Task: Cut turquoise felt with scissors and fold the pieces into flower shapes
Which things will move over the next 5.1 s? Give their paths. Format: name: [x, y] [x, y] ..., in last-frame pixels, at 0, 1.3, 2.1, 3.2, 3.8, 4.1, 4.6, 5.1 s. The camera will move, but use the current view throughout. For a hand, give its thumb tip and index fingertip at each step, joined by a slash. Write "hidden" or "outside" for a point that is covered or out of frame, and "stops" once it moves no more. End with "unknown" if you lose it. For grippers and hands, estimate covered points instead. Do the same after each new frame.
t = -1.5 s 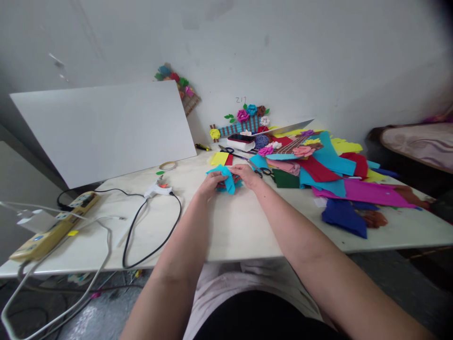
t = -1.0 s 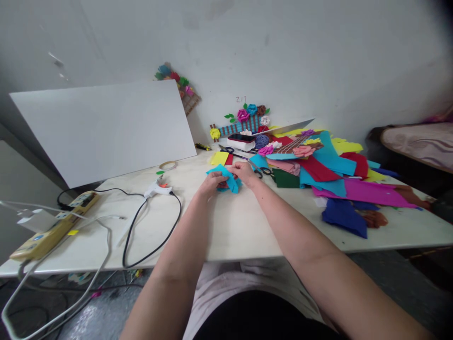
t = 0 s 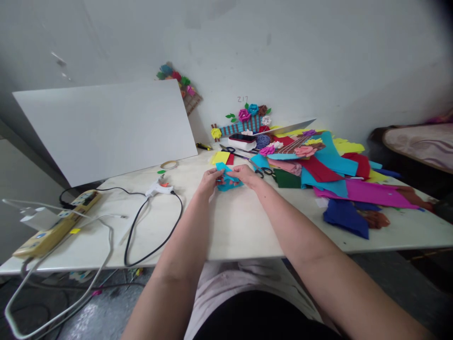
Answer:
right hand: [224, 173]/[231, 178] [227, 172]/[231, 172] [228, 174]/[230, 174] [234, 171]/[231, 169] [238, 168]/[234, 170] [234, 167]/[236, 170] [232, 167]/[231, 168] [228, 174]/[235, 179]

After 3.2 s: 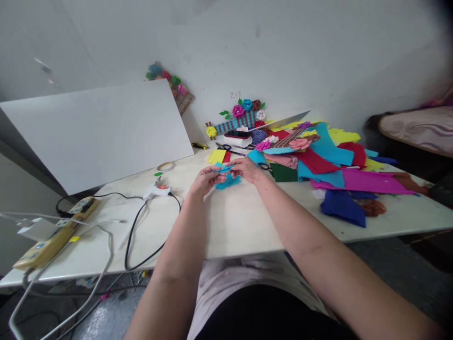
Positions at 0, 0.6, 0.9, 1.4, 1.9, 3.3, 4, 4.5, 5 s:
left hand: [220, 173]/[219, 170] [216, 168]/[219, 169] [222, 172]/[221, 168] [223, 171]/[220, 168] [226, 173]/[224, 170] [218, 174]/[221, 171] [214, 168]/[218, 169] [225, 172]/[218, 180] [222, 173]/[213, 179]
right hand: [230, 169]/[227, 167] [234, 165]/[230, 168] [230, 165]/[232, 168] [228, 165]/[227, 166] [224, 172]/[232, 176] [228, 172]/[233, 175] [227, 171]/[232, 174] [226, 176]/[230, 178] [226, 176]/[229, 178]

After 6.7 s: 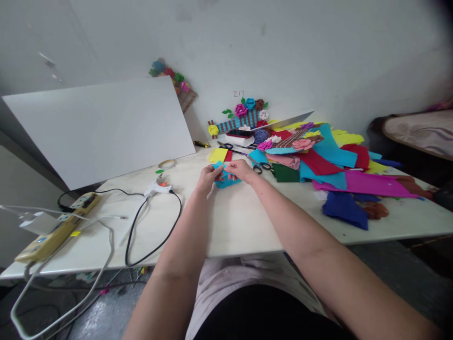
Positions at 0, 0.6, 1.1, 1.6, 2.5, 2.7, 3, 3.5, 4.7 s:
small folded turquoise felt piece: [219, 169] [220, 170] [219, 170] [218, 170] [219, 167] [219, 165] [218, 164] [217, 163] [230, 163]
left hand: [224, 167]/[221, 172] [223, 167]/[219, 173] [220, 164]/[216, 172] [209, 161]/[210, 169] [220, 162]/[216, 170] [222, 163]/[218, 169] [219, 162]/[216, 168] [216, 159]/[214, 167] [232, 169]/[228, 175]
right hand: [224, 169]/[229, 174] [222, 172]/[228, 176] [220, 172]/[226, 176] [218, 172]/[226, 176] [222, 168]/[227, 173] [222, 168]/[226, 173] [219, 170]/[224, 174] [214, 173]/[220, 180] [224, 161]/[232, 167]

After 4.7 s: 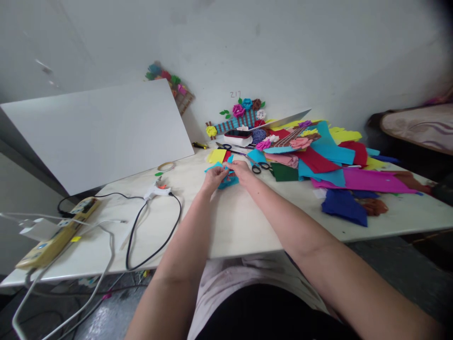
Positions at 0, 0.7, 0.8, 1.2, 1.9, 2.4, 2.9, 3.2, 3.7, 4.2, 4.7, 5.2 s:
small folded turquoise felt piece: [229, 163] [230, 162] [230, 162] [230, 162] [229, 161] [227, 165] [224, 165] [224, 165] [213, 161] [200, 172] stops
left hand: [231, 170]/[227, 176] [230, 170]/[225, 177] [230, 170]/[226, 178] [231, 170]/[224, 181] [227, 166]/[222, 171] [227, 166]/[222, 172] [222, 165]/[218, 171] [221, 166]/[217, 172] [207, 165]/[207, 170] [198, 176]/[197, 178] [197, 177]/[196, 174] [202, 179]/[201, 176]
right hand: [223, 162]/[231, 167] [224, 161]/[231, 166] [224, 161]/[231, 166] [227, 159]/[233, 164] [223, 162]/[228, 166] [229, 157]/[235, 163] [231, 157]/[235, 163] [233, 157]/[236, 162] [234, 158]/[233, 162] [232, 164]/[232, 167] [233, 169]/[230, 169] [232, 176]/[227, 174]

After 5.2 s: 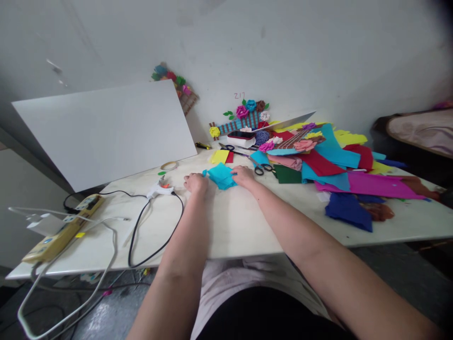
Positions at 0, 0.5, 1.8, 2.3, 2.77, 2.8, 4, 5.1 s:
turquoise felt square: [221, 175] [219, 164] [220, 174] [225, 185] [226, 184] stops
left hand: [205, 179]/[204, 177] [206, 167]/[205, 166] [209, 162]/[207, 169] [221, 170]/[221, 173] [224, 173]/[222, 177] [224, 173]/[221, 177] [219, 172]/[222, 168] [224, 173]/[224, 167]
right hand: [235, 177]/[230, 175] [235, 164]/[232, 162] [229, 162]/[229, 167] [226, 175]/[229, 174] [229, 175]/[232, 173] [229, 175]/[232, 173] [234, 172]/[228, 169] [229, 166]/[233, 172]

